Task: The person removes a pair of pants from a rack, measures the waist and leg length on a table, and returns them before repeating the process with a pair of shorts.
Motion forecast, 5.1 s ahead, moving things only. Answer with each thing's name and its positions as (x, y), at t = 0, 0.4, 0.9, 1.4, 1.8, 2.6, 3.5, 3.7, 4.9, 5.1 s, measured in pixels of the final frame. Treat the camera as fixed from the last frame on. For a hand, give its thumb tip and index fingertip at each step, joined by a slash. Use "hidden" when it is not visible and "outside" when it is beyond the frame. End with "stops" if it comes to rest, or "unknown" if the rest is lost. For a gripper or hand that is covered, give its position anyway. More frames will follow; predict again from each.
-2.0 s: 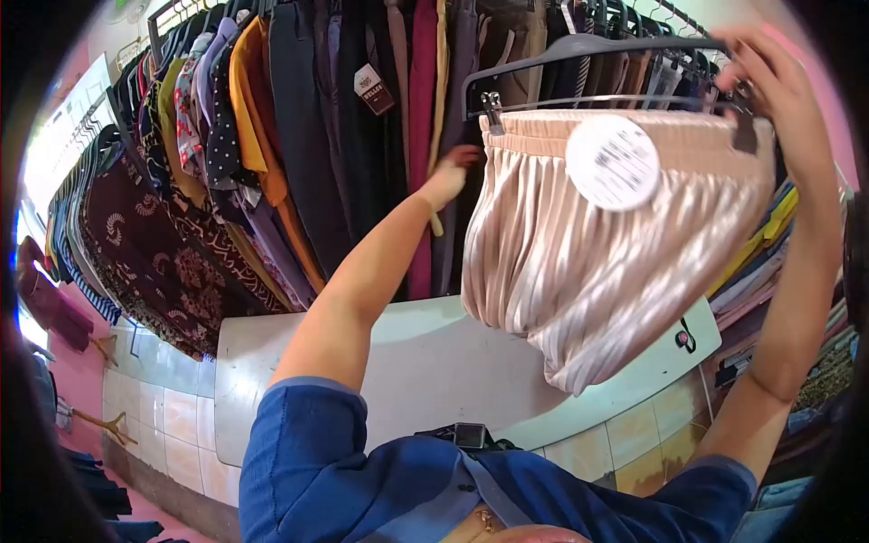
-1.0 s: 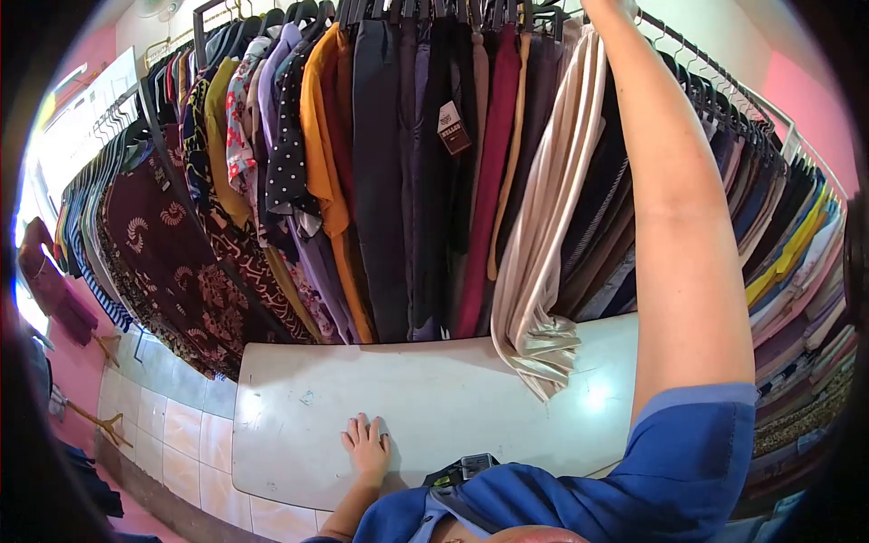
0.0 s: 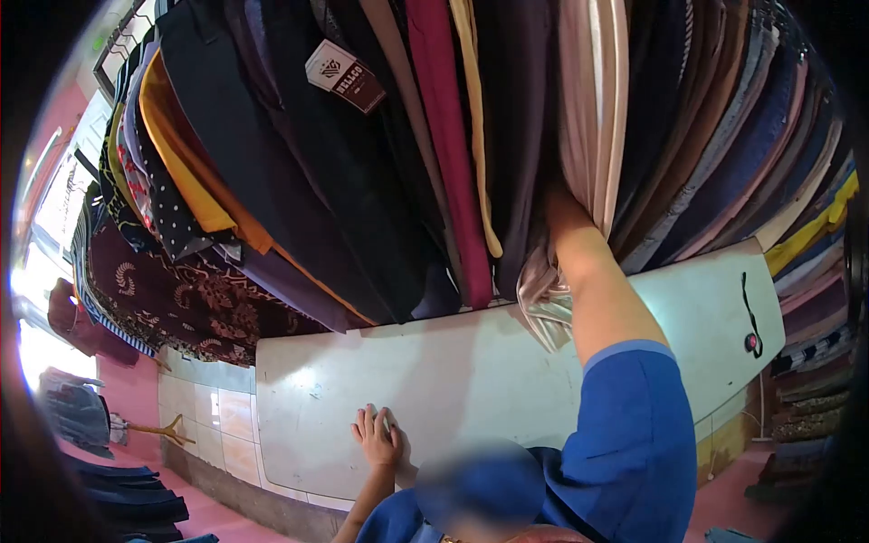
beige satin pleated pants on a clip hanger: (589, 136) (591, 98) (554, 148) (554, 148) (554, 148) (554, 148) (539, 267) (523, 202) (537, 268) (537, 268)
purple-gray pleated pants on a clip hanger: (523, 149) (523, 149) (495, 67) (505, 40) (640, 321) (658, 489) (695, 478) (716, 473) (681, 481) (683, 477)
left hand: (393, 428)/(384, 410) (393, 429)/(383, 412) (392, 428)/(383, 412) (390, 427)/(383, 413) (391, 426)/(381, 411) (537, 448)/(544, 431) (522, 358)/(504, 335) (511, 290)/(490, 276) (633, 491)/(642, 456) (608, 501)/(612, 492)
right hand: (535, 164)/(533, 152) (537, 88)/(536, 82) outside unknown

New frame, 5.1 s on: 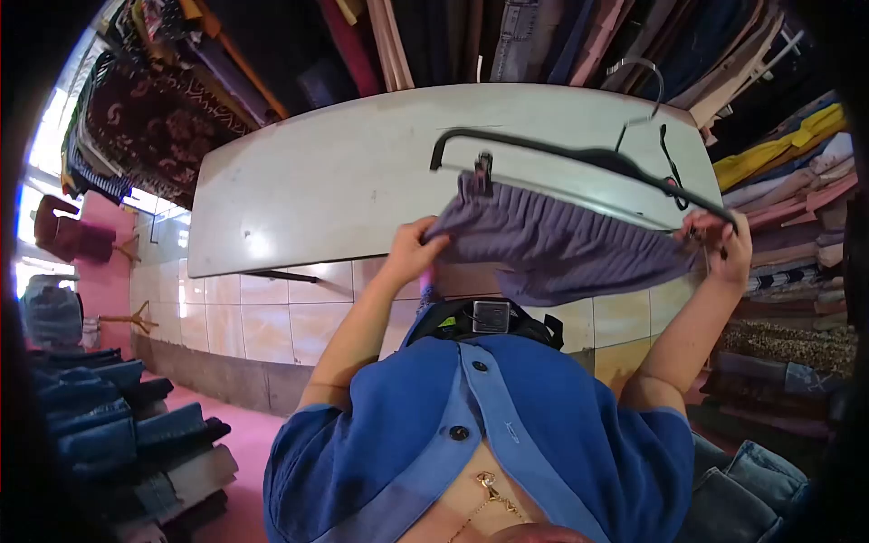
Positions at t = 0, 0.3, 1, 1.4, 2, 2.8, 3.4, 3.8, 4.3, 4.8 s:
purple-gray pleated pants on a clip hanger: (557, 254) (511, 183) (449, 182) (450, 190) stops
black tape measure with pink button and strap: (672, 186) (672, 186) (672, 186) (672, 186) (664, 184) (646, 187) (442, 116) (412, 127) stops
left hand: (444, 240)/(449, 231) (364, 183)/(367, 175) (413, 186)/(405, 155) (416, 188)/(409, 157) (412, 190)/(403, 157) (417, 187)/(406, 156) (404, 140)/(410, 139) (397, 144)/(399, 146) (374, 143)/(370, 144) (372, 144)/(368, 143)
right hand: (732, 228)/(698, 222) (722, 94)/(694, 97) (494, 104)/(504, 81) (491, 146)/(497, 124) (655, 188)/(667, 176) (648, 191)/(650, 181) (443, 131)/(443, 122) (415, 141)/(414, 130) (423, 144)/(422, 134) (420, 143)/(420, 135)

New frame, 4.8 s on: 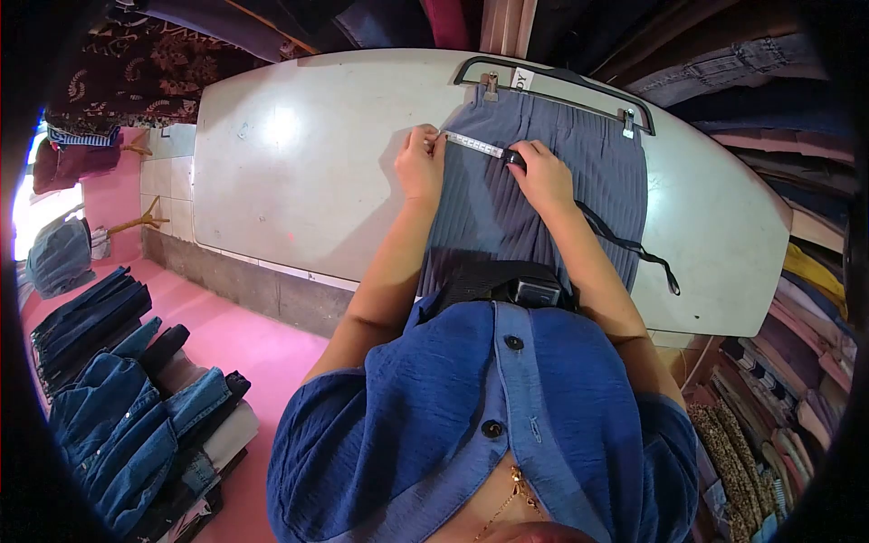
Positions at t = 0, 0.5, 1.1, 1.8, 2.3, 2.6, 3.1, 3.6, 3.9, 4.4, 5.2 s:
purple-gray pleated pants on a clip hanger: (513, 210) (513, 210) (513, 210) (513, 210) (513, 210) (513, 210) (513, 210) (513, 210) (513, 210) (536, 209) (724, 231)
black tape measure with pink button and strap: (515, 159) (526, 161) (617, 176) (660, 190) (662, 189) (664, 190) (664, 190) (664, 191) (676, 210) (645, 359) (767, 372)
left hand: (441, 137)/(435, 134) (445, 157)/(444, 140) (443, 158)/(444, 141) (441, 157)/(443, 139) (441, 157)/(442, 140) (440, 157)/(442, 141) (441, 157)/(442, 141) (442, 158)/(441, 139) (479, 145)/(477, 114) (526, 127)/(515, 75) unknown
right hand: (511, 165)/(516, 152) (521, 166)/(525, 152) (608, 182)/(612, 166) (652, 195)/(653, 179) (653, 196)/(654, 179) (655, 198)/(654, 181) (654, 199)/(653, 181) (654, 197)/(654, 180) (667, 217)/(672, 202) (657, 346)/(645, 346) (788, 367)/(794, 357)

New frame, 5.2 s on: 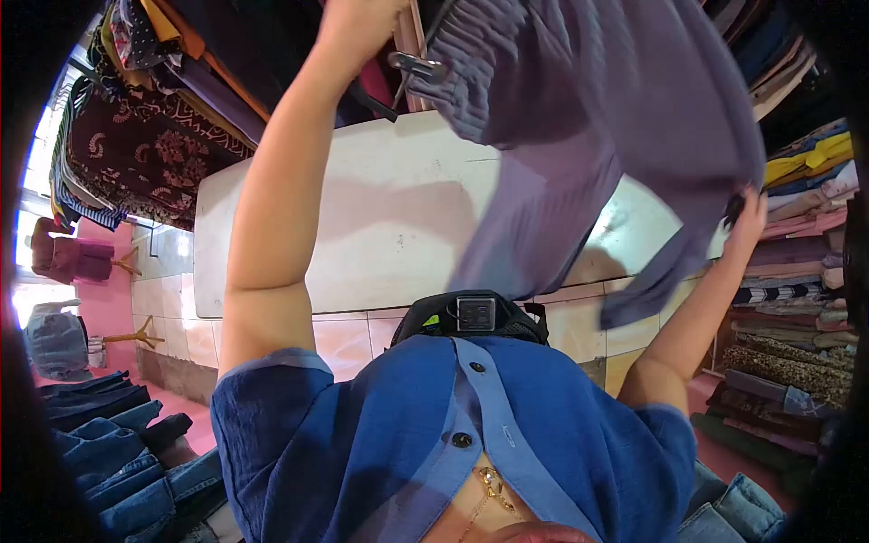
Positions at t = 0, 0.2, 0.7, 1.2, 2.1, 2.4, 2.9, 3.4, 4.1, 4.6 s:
purple-gray pleated pants on a clip hanger: (597, 122) (531, 104) (397, 209) (413, 215) (460, 189) (468, 192) (447, 206) (426, 210) (435, 208) (435, 208)
black tape measure with pink button and strap: (733, 209) (713, 156) (590, 305) (644, 268) (665, 254) (642, 242) (655, 256) (615, 253) (367, 264) (345, 258)
left hand: outside (275, 60)/(294, 70) (260, 263)/(271, 270) (268, 258)/(278, 264) (372, 275)/(353, 251) (373, 284)/(352, 262) (349, 303)/(327, 292) (294, 291)/(273, 279) (342, 267)/(354, 265) (281, 271)/(280, 272)
right hand: (744, 185)/(749, 182) (725, 137)/(736, 128) (573, 299)/(577, 303) (629, 253)/(632, 258) (662, 235)/(672, 218) (637, 230)/(643, 206) (645, 243)/(644, 223) (603, 237)/(609, 216) (361, 271)/(364, 259) (344, 266)/(341, 253)

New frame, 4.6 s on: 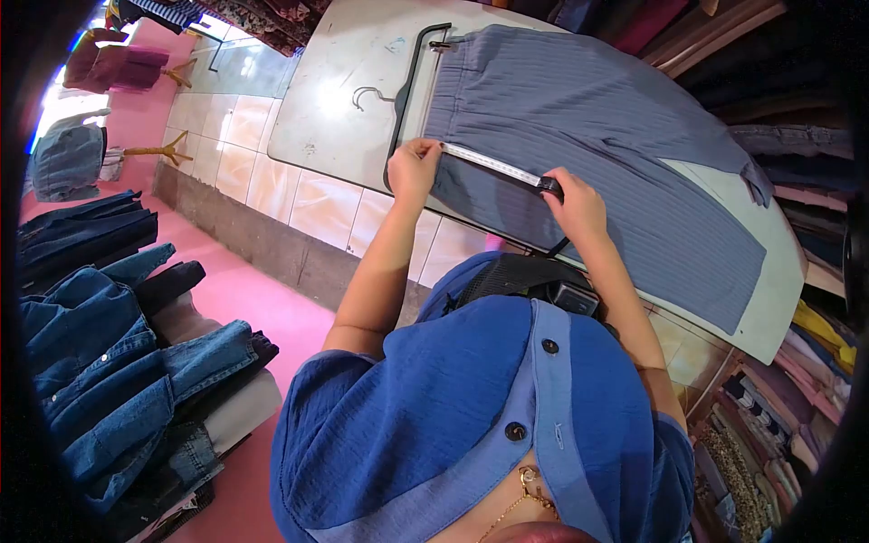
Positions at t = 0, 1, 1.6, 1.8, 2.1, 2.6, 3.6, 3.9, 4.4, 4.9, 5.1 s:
black tape measure with pink button and strap: (551, 186) (536, 179) (584, 194) (609, 204) (648, 224) (695, 253) (747, 298) stops
left hand: (441, 150)/(436, 149) (448, 170)/(433, 146) (448, 175)/(435, 147) (448, 173)/(435, 147) (449, 172)/(434, 146) (450, 169)/(430, 145) (447, 162)/(420, 142) (446, 162)/(419, 141) (442, 161)/(415, 141) (438, 160)/(411, 140) (427, 157)/(405, 131)
right hand: (545, 194)/(549, 178) (533, 186)/(538, 172) (577, 199)/(586, 188) (604, 210)/(612, 197) (641, 229)/(650, 217) (690, 257)/(697, 247) (742, 302)/(747, 292) stops

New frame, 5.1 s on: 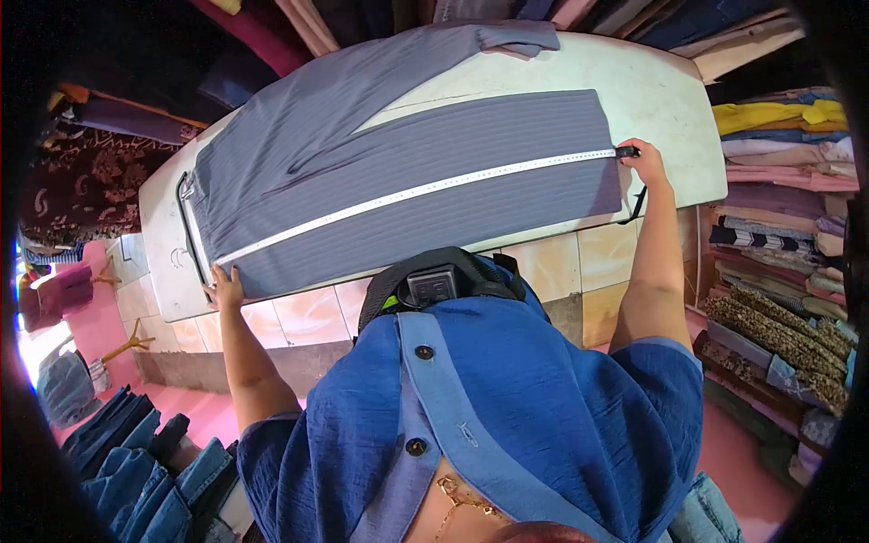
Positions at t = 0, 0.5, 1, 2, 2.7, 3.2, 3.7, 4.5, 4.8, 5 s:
black tape measure with pink button and strap: (627, 152) (628, 172) (507, 226) (390, 202) (394, 229) (414, 274) (414, 278) (478, 270) (576, 248) (610, 235)
left hand: (233, 266)/(214, 258) (303, 212)/(292, 184) (370, 173)/(375, 151) (358, 133)/(356, 131) (351, 145)/(358, 137) (352, 145)/(359, 137) (351, 145)/(359, 136) (350, 144)/(354, 122) (436, 157)/(450, 140) (557, 195)/(565, 190)
right hand: (625, 162)/(622, 147) (621, 177)/(628, 164) (505, 222)/(503, 217) (387, 204)/(402, 204) (389, 230)/(405, 229) (406, 274)/(422, 275) (406, 277)/(422, 278) (468, 268)/(485, 267) (567, 245)/(578, 246) (604, 235)/(615, 232)

